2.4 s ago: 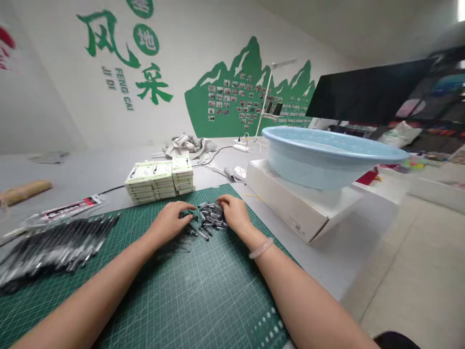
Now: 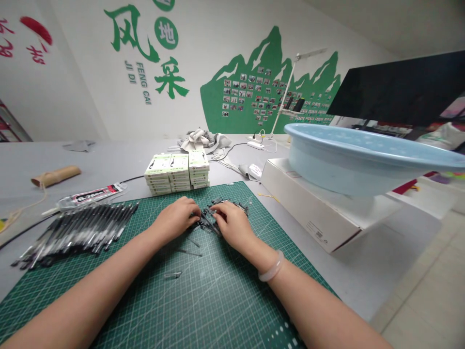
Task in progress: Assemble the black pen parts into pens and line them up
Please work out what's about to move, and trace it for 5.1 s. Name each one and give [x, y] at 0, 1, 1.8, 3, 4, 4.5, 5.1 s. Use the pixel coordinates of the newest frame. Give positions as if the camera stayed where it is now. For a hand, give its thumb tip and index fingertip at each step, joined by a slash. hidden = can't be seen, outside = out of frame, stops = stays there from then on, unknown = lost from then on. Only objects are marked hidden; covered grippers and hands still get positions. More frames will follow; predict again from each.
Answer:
clear pen cap with black clip: [207, 213] [200, 225] [201, 232] [213, 218] [201, 223] [200, 224] [193, 235]
left hand: [200, 218]/[201, 220] [202, 217]/[200, 217] [203, 225]/[204, 229] [191, 252]/[191, 248] [188, 208]/[186, 210] [187, 206]/[189, 207] [166, 223]/[169, 220]
right hand: [216, 215]/[209, 212] [198, 228]/[203, 224] [199, 228]/[204, 227] [212, 217]/[208, 215] [201, 224]/[201, 218] [202, 224]/[204, 220] [197, 233]/[199, 228]

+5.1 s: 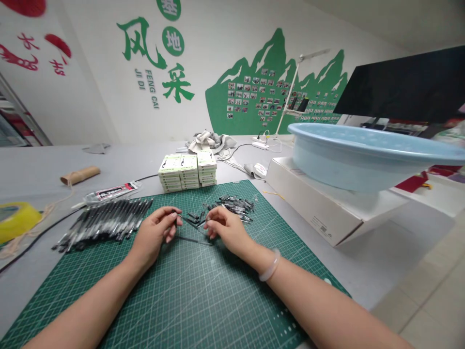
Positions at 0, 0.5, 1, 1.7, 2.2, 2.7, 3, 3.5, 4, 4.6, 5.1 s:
left hand: [180, 215]/[181, 212] [182, 218]/[182, 219] [191, 220]/[192, 218] [203, 226]/[204, 218] [202, 226]/[203, 222] [202, 225]/[203, 222] [204, 226]/[203, 223] [203, 225]/[202, 223] [202, 225]/[200, 222] [202, 228]/[201, 222] [204, 233]/[205, 228]
right hand: [207, 224]/[208, 220] [189, 256]/[183, 254] [198, 237]/[198, 233] [201, 233]/[205, 226] [200, 233]/[202, 228] [201, 230]/[201, 226] [199, 236]/[203, 228] [201, 235]/[203, 227] [200, 235]/[203, 229] stops

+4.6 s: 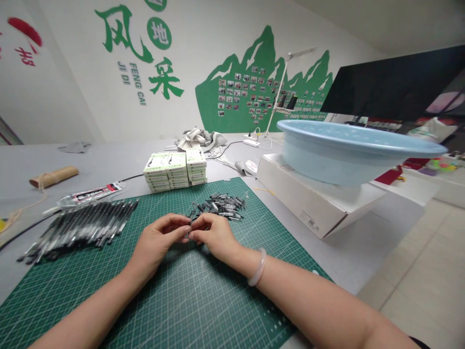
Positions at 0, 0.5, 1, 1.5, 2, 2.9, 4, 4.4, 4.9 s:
clear pen cap with black clip: [189, 233] [192, 231] [194, 232] [206, 216] hidden hidden hidden hidden hidden
small black pen part: hidden hidden hidden hidden hidden hidden [182, 211] [175, 204] [175, 212]
left hand: [191, 228]/[190, 222] [193, 233]/[195, 228] [196, 235]/[194, 231] [176, 218]/[179, 217] [181, 224]/[186, 217] [193, 233]/[200, 222] [187, 211]/[185, 212] [175, 205]/[176, 202] [164, 207]/[167, 208]
right hand: [190, 236]/[192, 231] [189, 236]/[195, 232] [187, 240]/[195, 236] [211, 221]/[205, 214] [212, 216]/[207, 212] [206, 224]/[206, 219] [208, 210]/[209, 210] [210, 218]/[209, 218] [208, 217]/[206, 219]

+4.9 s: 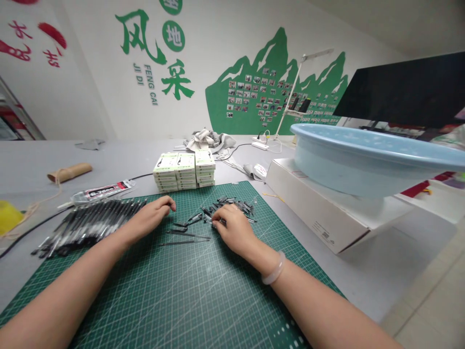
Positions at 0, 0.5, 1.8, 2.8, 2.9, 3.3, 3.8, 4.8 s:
small black pen part: [182, 215] [183, 225] [189, 215] [193, 220] [194, 222] [194, 214] [186, 207] [197, 218]
clear pen cap with black clip: hidden hidden hidden [191, 228] [191, 227] [194, 223] [196, 217] [199, 219]
left hand: [172, 208]/[174, 210] [184, 231]/[185, 225] [188, 216]/[192, 216] [197, 209]/[201, 210] [199, 213]/[201, 216] [197, 210]/[202, 209] [189, 203]/[189, 201] [200, 215]/[198, 211]
right hand: [215, 222]/[214, 224] [243, 203]/[235, 203] unknown

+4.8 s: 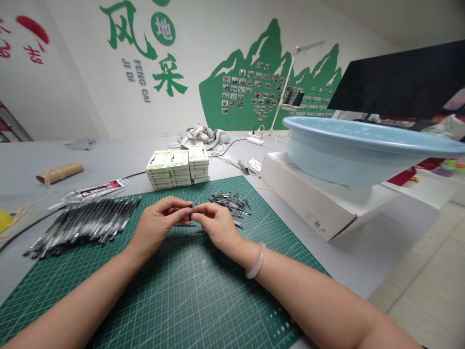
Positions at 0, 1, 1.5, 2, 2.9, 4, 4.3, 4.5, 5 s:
small black pen part: [190, 212] [184, 209] [181, 210] hidden hidden hidden hidden hidden hidden
clear pen cap with black clip: [193, 213] [189, 215] [218, 197] hidden hidden hidden hidden hidden hidden
clear pen cap with black clip: hidden hidden hidden hidden hidden [202, 206] [200, 206] [213, 202] [197, 206]
left hand: [193, 210]/[191, 206] [185, 202]/[184, 202] [183, 209]/[184, 208] [198, 232]/[206, 213] [195, 224]/[201, 214] [195, 210]/[198, 206] [197, 205]/[196, 203] [185, 198]/[183, 195] [193, 206]/[190, 204]
right hand: [192, 215]/[190, 214] [194, 213]/[195, 212] [226, 198]/[219, 195] [222, 216]/[214, 215] [217, 213]/[213, 214] [207, 210]/[206, 211] [205, 208]/[205, 208] [215, 205]/[214, 197] [204, 210]/[207, 197]

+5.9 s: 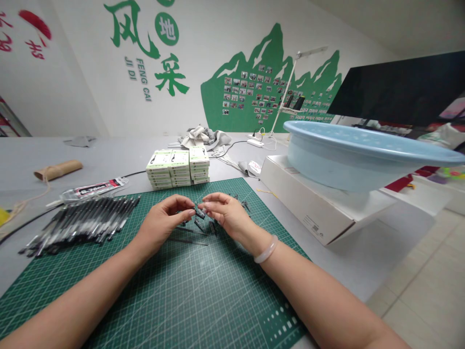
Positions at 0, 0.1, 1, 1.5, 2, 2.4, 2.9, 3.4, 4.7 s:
clear pen cap with black clip: [200, 209] [200, 209] [197, 209] [196, 207] [198, 207] [197, 212] [220, 195] hidden hidden
left hand: [196, 211]/[193, 208] [197, 211]/[193, 208] [196, 210]/[192, 208] [196, 210]/[194, 203] [199, 213]/[197, 207] [203, 217]/[201, 209] [184, 207]/[183, 208] [187, 214]/[188, 213] [175, 212]/[176, 213]
right hand: [203, 206]/[206, 201] [205, 204]/[208, 200] [199, 206]/[204, 213] [198, 208]/[201, 219] [199, 208]/[198, 221] [196, 207]/[199, 219] [221, 191]/[218, 197] [206, 215]/[199, 211] [203, 216]/[198, 213]

